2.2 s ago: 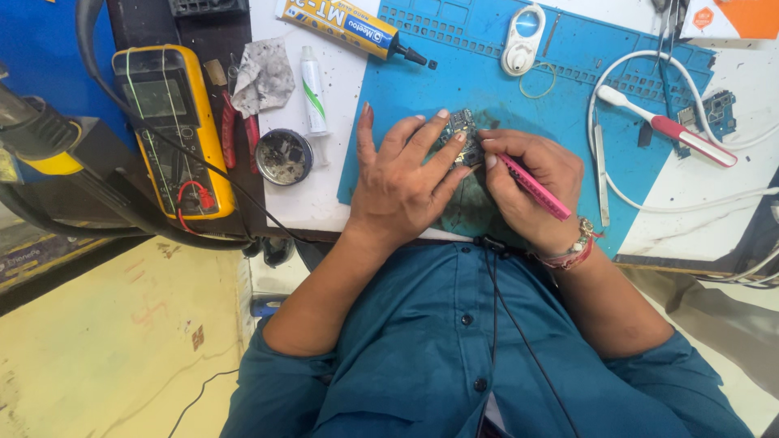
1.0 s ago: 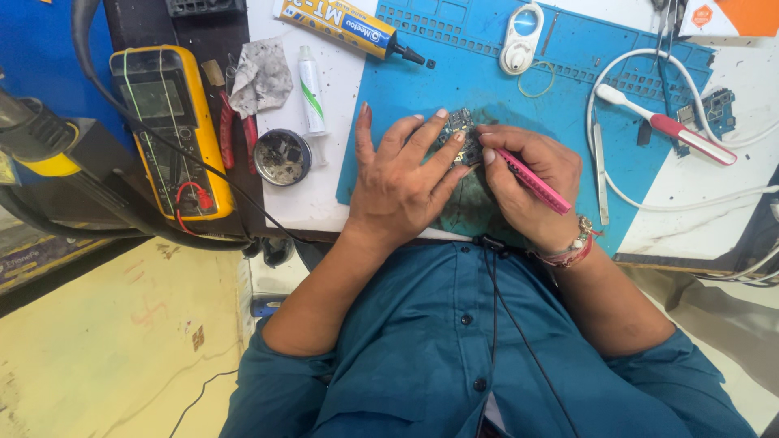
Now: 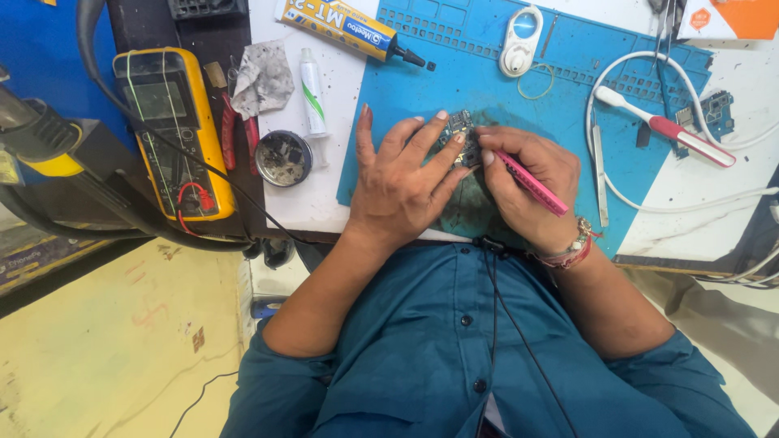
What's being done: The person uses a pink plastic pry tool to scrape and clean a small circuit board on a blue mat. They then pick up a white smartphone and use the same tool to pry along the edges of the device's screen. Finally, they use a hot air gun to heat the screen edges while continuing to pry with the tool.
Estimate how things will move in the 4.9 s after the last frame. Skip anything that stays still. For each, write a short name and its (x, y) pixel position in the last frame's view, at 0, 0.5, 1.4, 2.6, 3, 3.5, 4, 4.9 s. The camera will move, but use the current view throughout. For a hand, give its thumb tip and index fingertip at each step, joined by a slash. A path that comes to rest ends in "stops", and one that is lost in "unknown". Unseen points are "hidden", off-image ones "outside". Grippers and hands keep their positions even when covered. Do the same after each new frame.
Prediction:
pink utility knife pry tool: (529, 184) (539, 183) (531, 180) (612, 200) hidden hidden hidden (613, 182)
small circuit board: (459, 139) (459, 136) (464, 135) (475, 150) (479, 148) (463, 129) (427, 91) (421, 86)
left hand: (464, 171)/(458, 138) (464, 170)/(456, 140) (465, 169)/(458, 137) (479, 181)/(471, 127) (474, 170)/(471, 126) (463, 157)/(461, 119) (438, 129)/(434, 95) (409, 141)/(493, 143)
right hand: (490, 151)/(487, 140) (493, 151)/(493, 140) (494, 154)/(493, 140) (599, 180)/(580, 159) outside (718, 208)/(698, 178) outside (600, 134)/(624, 117)

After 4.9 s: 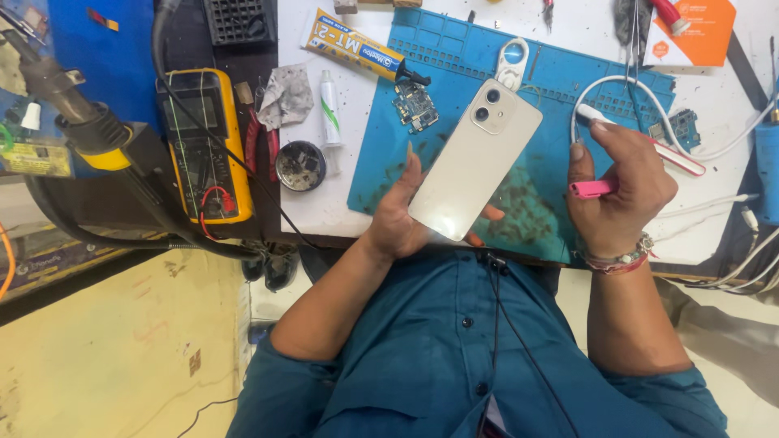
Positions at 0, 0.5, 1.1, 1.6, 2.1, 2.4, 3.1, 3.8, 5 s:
pink utility knife pry tool: (593, 189) (577, 212) (500, 232) (531, 242) (500, 232) (504, 231) (588, 169) (576, 161) (594, 137)
left hand: (408, 154)/(484, 156) (423, 160)/(488, 161) (450, 190)/(476, 171) (462, 194)/(475, 155) (466, 196)/(479, 156) (464, 195)/(478, 155) (468, 214)/(450, 133) (466, 211)/(444, 129) (466, 207)/(445, 133)
right hand: (579, 147)/(597, 130) (553, 170)/(572, 154) (487, 203)/(490, 185) (497, 201)/(511, 182) (479, 209)/(492, 193) (485, 206)/(494, 194) (557, 151)/(562, 129) (542, 139)/(546, 125) (551, 126)/(548, 123)

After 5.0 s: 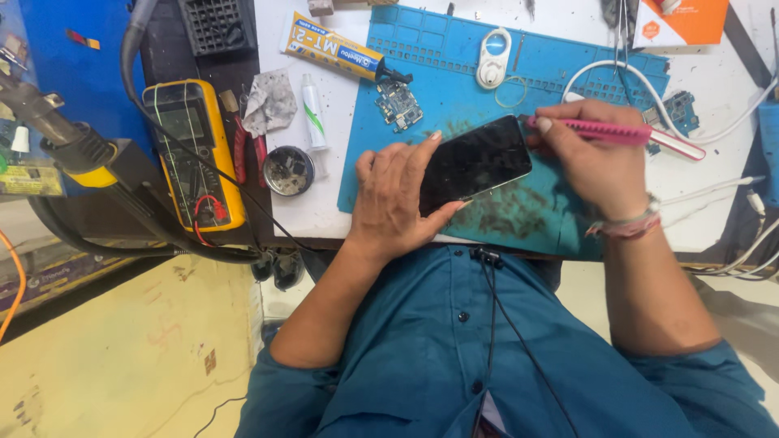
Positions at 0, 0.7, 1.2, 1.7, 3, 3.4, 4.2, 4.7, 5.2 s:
pink utility knife pry tool: (588, 129) (588, 137) (606, 104) (594, 182) (612, 143) (623, 150) (593, 151) (603, 141) (626, 159)
white smartphone with black screen: (463, 167) (466, 164) (468, 167) (473, 155) (470, 154) (469, 156) (471, 153) (470, 157) (478, 163)
left hand: (460, 206)/(433, 133) (462, 203)/(438, 135) (468, 207)/(440, 133) (470, 196)/(448, 130) (470, 192)/(444, 135) (471, 191)/(444, 139) (470, 194)/(446, 144) (470, 196)/(448, 149) (470, 198)/(441, 174)
right hand: (543, 119)/(540, 116) (544, 127)/(544, 120) (562, 106)/(553, 109) (562, 155)/(569, 141) (563, 144)/(556, 141) (565, 140)/(562, 134) (548, 135)/(550, 130) (561, 132)/(557, 124) (581, 152)/(573, 143)

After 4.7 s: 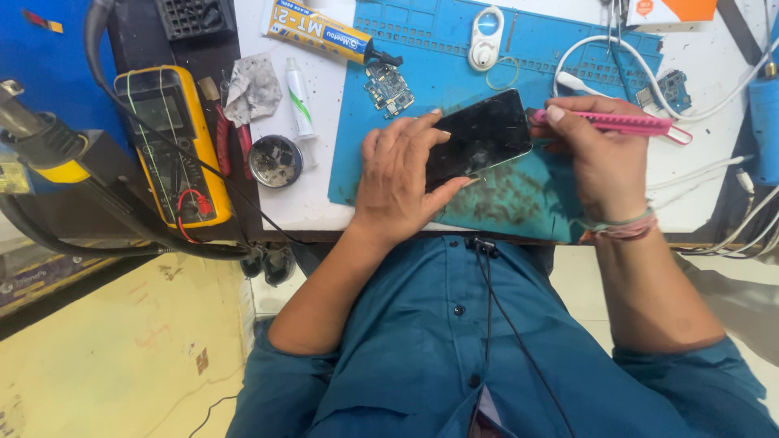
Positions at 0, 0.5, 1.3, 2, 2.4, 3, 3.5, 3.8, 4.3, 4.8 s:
pink utility knife pry tool: (600, 122) (625, 140) (593, 160) (616, 66) (616, 66) (616, 66) (616, 66) (616, 66) (617, 54) (588, 143)
white smartphone with black screen: (464, 141) (472, 148) (455, 159) (447, 155) (447, 155) (447, 155) (447, 155) (454, 161) (469, 159) (469, 159)
black and yellow hot air gun: (62, 168) (62, 168) (62, 168) (62, 168) (31, 147) (458, 151) (447, 175) (412, 193) (460, 151) (471, 137)
left hand: (464, 182)/(441, 133) (464, 185)/(435, 160) (457, 198)/(440, 139) (86, 247)/(22, 253) (96, 202)/(108, 211) (392, 236)/(379, 201) (405, 255)/(382, 202) (355, 237)/(343, 212) (450, 120)/(441, 144) (456, 112)/(448, 133)
right hand: (557, 113)/(552, 105) (578, 134)/(570, 125) (551, 141)/(557, 127) (600, 127)/(637, 91) (570, 138)/(599, 119) (421, 204)/(392, 177) (429, 227)/(414, 218) (493, 181)/(525, 140) (630, 82)/(643, 62) (562, 130)/(578, 127)

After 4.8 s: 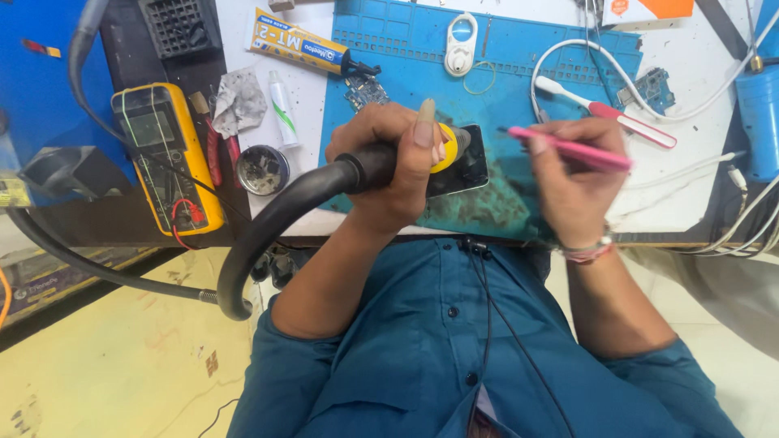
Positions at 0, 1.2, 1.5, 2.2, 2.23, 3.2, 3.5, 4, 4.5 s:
pink utility knife pry tool: (568, 148) (536, 155) (541, 151) (556, 143) stops
black and yellow hot air gun: (441, 147) (438, 145) (439, 144) (452, 139) (453, 138) (463, 136) (445, 143) (366, 171) (385, 172)
left hand: (425, 124)/(419, 144) (425, 133)/(416, 150) (426, 133)/(418, 149) (427, 142)/(418, 159) (427, 142)/(417, 160) (439, 144)/(428, 159) (415, 148)/(405, 164) (316, 175)/(311, 186) (342, 173)/(338, 182)
right hand: (546, 135)/(561, 132) (511, 147)/(515, 136) (515, 141)/(519, 134) (526, 133)/(532, 129) stops

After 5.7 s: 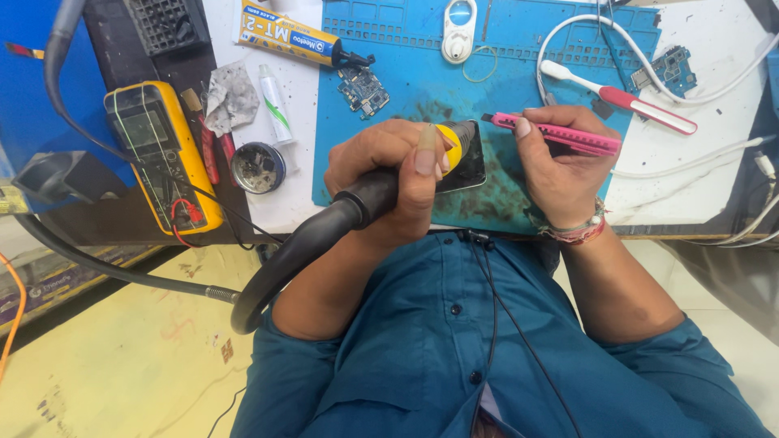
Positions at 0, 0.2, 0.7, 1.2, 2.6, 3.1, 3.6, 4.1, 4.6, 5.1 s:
pink utility knife pry tool: (554, 133) (555, 133) (554, 134) (555, 133) (541, 180) (526, 197) (554, 151) (546, 173) stops
black and yellow hot air gun: (446, 148) (444, 148) (452, 153) (453, 168) (451, 168) (447, 169) (434, 171) (432, 180) (442, 189) (449, 193)
left hand: (427, 151)/(422, 164) (427, 151)/(422, 164) (440, 153)/(431, 171) (445, 170)/(435, 188) (437, 169)/(428, 189) (430, 174)/(420, 193) (411, 175)/(403, 189) (413, 180)/(408, 198) (431, 187)/(425, 205) (439, 194)/(431, 209)
right hand: (524, 122)/(531, 117) (524, 121)/(531, 117) (523, 122)/(530, 117) (522, 120)/(531, 117) (515, 167)/(521, 157) (509, 180)/(515, 167) (529, 141)/(523, 141) (522, 160)/(522, 154) stops

